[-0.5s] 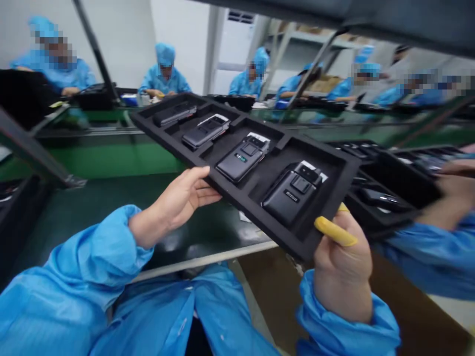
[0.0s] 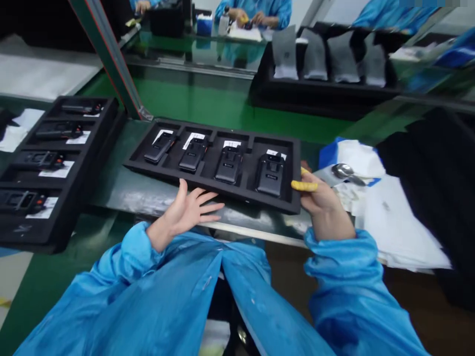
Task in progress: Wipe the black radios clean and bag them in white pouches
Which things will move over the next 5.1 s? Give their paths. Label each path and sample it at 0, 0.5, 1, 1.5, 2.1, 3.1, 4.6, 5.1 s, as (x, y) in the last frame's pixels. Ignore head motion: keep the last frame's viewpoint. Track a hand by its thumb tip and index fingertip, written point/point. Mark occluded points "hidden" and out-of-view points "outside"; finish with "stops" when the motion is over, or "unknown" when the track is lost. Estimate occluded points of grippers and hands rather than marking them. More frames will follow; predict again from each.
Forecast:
black radio: (229, 163) (229, 163) (232, 163) (234, 163) (236, 156) (235, 165) (232, 138) (234, 140)
black radio: (271, 173) (260, 173) (260, 173) (253, 166) (253, 165) (264, 173) hidden (266, 155)
left hand: (183, 175)/(210, 190) (216, 194)/(214, 187) (243, 179)/(233, 151) (230, 179)/(229, 147) (243, 176)/(234, 152) (232, 170)/(234, 148) (237, 130)/(235, 129) (228, 138)/(226, 128)

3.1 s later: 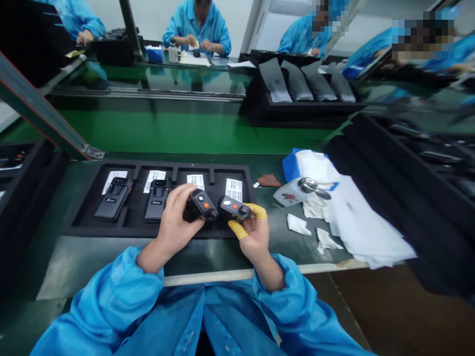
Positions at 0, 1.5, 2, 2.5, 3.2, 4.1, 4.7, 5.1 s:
black radio: (114, 199) (114, 199) (114, 199) (118, 206) (102, 205) (116, 217) (134, 233) (131, 226)
black radio: (157, 200) (157, 200) (157, 200) (157, 200) (157, 200) (154, 211) (181, 228) (192, 213)
black radio: (201, 206) (194, 173) (198, 173) (198, 182) stops
black radio: (234, 209) hidden (232, 185) stops
left hand: (200, 212)/(196, 189) (196, 164)/(196, 162) (190, 172)/(187, 161) (125, 212)/(104, 194) (112, 206)/(104, 196) (129, 242)/(118, 205) (136, 234)/(113, 220) (130, 236)/(135, 220)

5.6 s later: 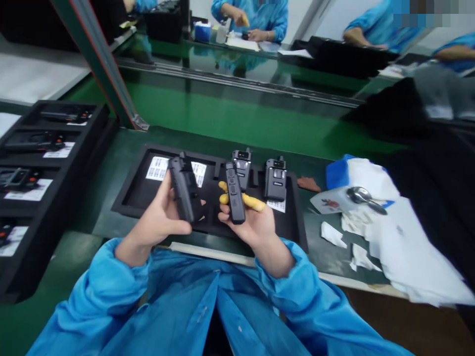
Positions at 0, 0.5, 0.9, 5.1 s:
black radio: (185, 188) (169, 183) (167, 184) (224, 191)
black radio: (235, 193) (215, 158) (201, 157) (207, 158)
small white wipe: (363, 258) (363, 258) (363, 258) (372, 192)
left hand: (194, 224)/(177, 165) (164, 176)/(180, 174) (174, 189)/(177, 174) (239, 207)/(230, 183)
right hand: (239, 193)/(223, 189) (211, 161)/(216, 157) (198, 166)/(207, 151) (379, 194)/(370, 189)

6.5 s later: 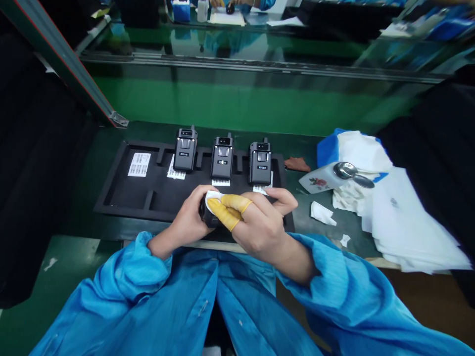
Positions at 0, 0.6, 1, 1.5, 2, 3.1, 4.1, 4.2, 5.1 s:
black radio: (210, 210) (211, 208) (214, 208) (159, 152) (144, 153) stops
black radio: (186, 149) (186, 149) (186, 149) (186, 149) (185, 150) (196, 193) (192, 193) (195, 191) (188, 152)
small white wipe: (213, 199) (225, 194) (220, 197) (246, 202) (245, 202) (204, 182) (192, 182) (196, 180) (259, 200)
left hand: (219, 217)/(219, 195) (215, 215)/(219, 193) (219, 215)/(220, 193) (177, 167)/(161, 149) (184, 151)/(162, 126) (193, 204)/(200, 181) (197, 203)/(201, 182) (198, 202)/(201, 181) (199, 153)/(189, 131)
right hand: (233, 208)/(217, 212) (241, 200)/(226, 206) (237, 203)/(223, 209) (259, 211)/(245, 208) (257, 209)/(244, 206) (221, 189)/(207, 194) (210, 188)/(198, 195) (213, 188)/(201, 195) (271, 209)/(257, 205)

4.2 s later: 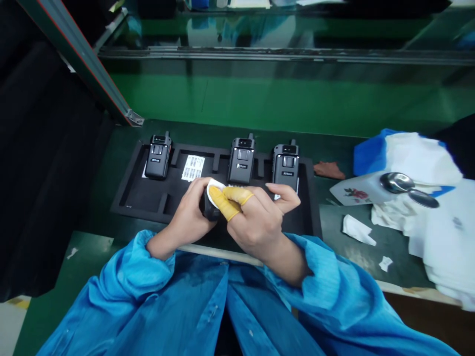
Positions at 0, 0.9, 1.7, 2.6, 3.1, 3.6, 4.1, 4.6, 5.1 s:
black radio: (212, 201) (203, 155) stops
black radio: (241, 160) (241, 160) (240, 199) (247, 211) (249, 214) (253, 208) (246, 168) (244, 163) (244, 163)
black radio: (286, 166) (286, 166) (286, 166) (286, 166) (286, 166) (286, 166) (286, 166) (293, 170) (286, 206)
small white wipe: (214, 189) (281, 211) (287, 201) (257, 199) (253, 202) (300, 208) (303, 219) (302, 219) (326, 204)
left hand: (214, 211)/(218, 189) (214, 156)/(205, 132) (235, 215)/(252, 182) (242, 221)/(259, 197) (247, 221)/(261, 199) (244, 218)/(260, 190) (253, 161)/(249, 130) (297, 182)/(296, 136) (277, 219)/(305, 191)
right hand: (232, 200)/(218, 206) (295, 222)/(279, 216) (300, 214)/(283, 206) (285, 213)/(261, 216) (278, 214)/(256, 216) (314, 220)/(296, 216) (311, 229)/(302, 217) (310, 228)/(300, 219) (343, 212)/(322, 198)

